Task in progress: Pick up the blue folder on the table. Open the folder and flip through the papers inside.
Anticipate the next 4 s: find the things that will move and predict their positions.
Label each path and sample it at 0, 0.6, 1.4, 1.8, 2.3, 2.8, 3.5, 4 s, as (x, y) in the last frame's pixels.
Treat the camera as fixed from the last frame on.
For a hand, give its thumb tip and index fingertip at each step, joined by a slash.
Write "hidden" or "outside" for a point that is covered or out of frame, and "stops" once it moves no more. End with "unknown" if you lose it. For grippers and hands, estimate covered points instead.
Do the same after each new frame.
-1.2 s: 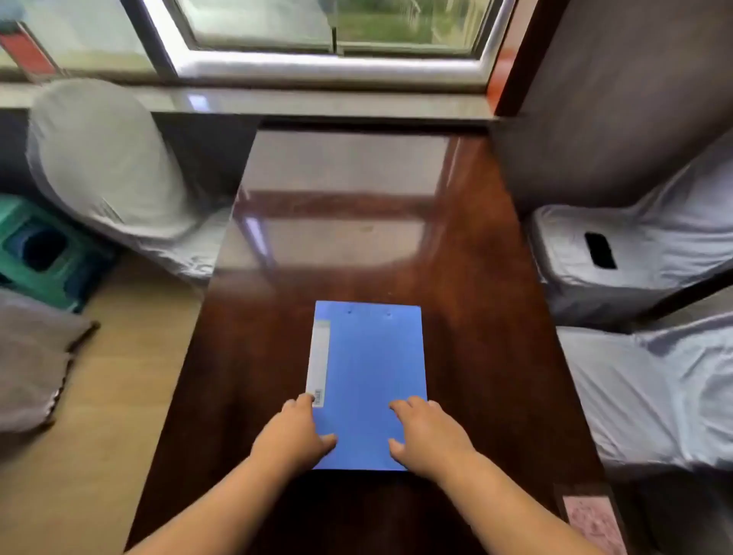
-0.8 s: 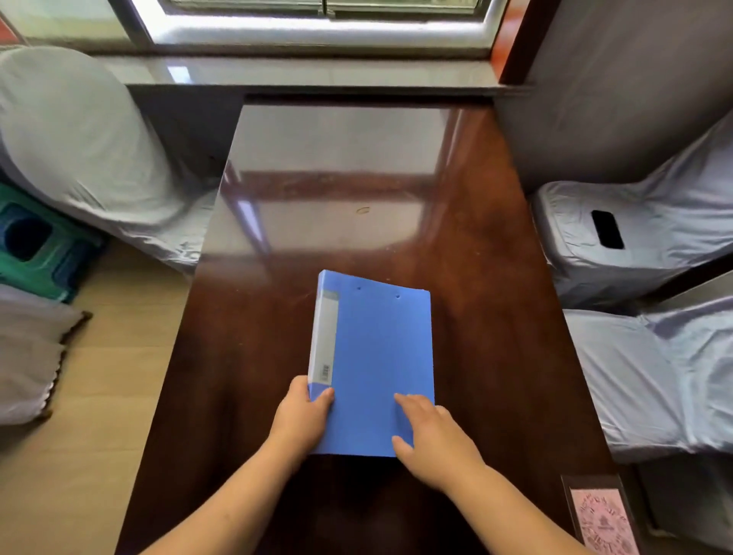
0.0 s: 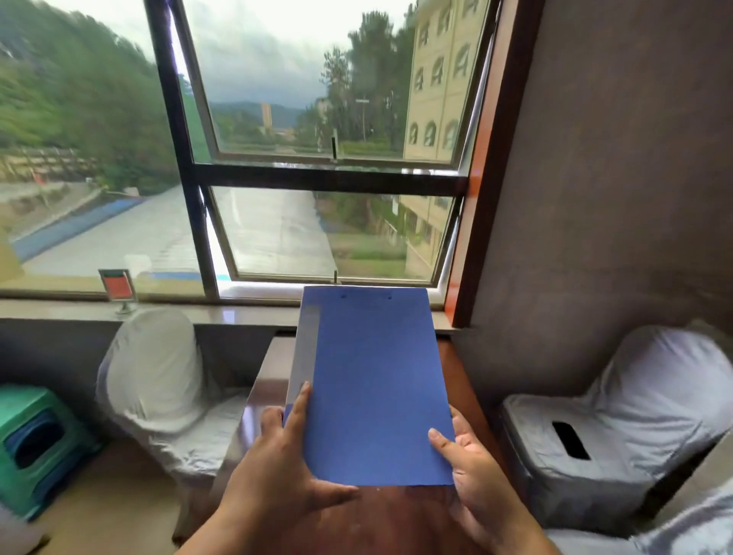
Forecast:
blue folder: (370, 385) (327, 308) (296, 315) (290, 324) (313, 310) (293, 315) (298, 297) (298, 304)
menu sheet with orange bands: hidden (410, 336) (385, 320) (380, 288) (265, 287) (239, 302) hidden hidden
menu sheet with orange bands: hidden hidden hidden (415, 366) (394, 311) (380, 288) (246, 281) (245, 284)
white paper sheet: hidden hidden hidden hidden hidden (405, 403) (392, 294) (374, 238)
left hand: (357, 499)/(300, 378) (262, 370)/(280, 400) (400, 427)/(376, 379) (324, 361)/(326, 380) (322, 371)/(303, 378) (356, 368)/(348, 381) (379, 395)/(353, 362) (316, 339)/(314, 359)
right hand: (424, 434)/(422, 406) (464, 403)/(451, 380) (437, 397)/(420, 377) (446, 388)/(428, 375) (456, 376)/(439, 358) (448, 378)/(427, 363) (450, 367)/(428, 353) (466, 371)/(442, 357)

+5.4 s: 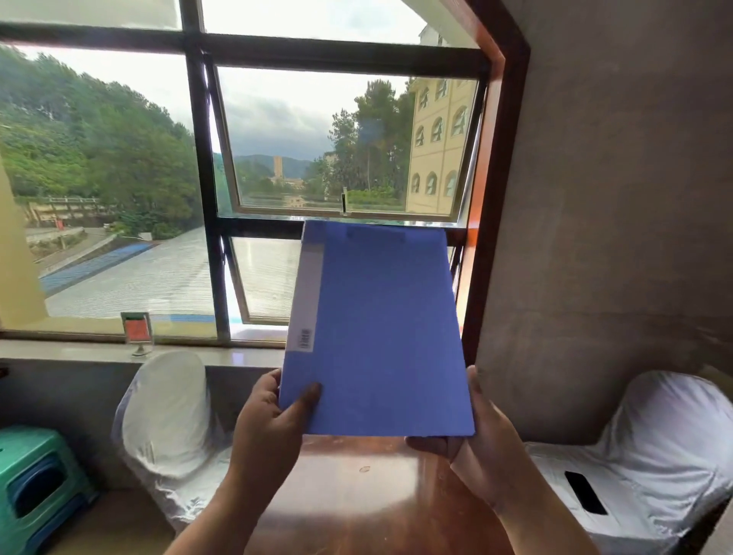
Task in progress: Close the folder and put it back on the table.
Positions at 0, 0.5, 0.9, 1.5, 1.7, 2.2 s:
blue folder: (377, 327) (382, 341) outside outside outside outside
left hand: (318, 386)/(306, 379) (330, 401)/(322, 400) outside outside outside outside
right hand: (460, 373)/(422, 372) (450, 400)/(447, 376) outside outside outside outside

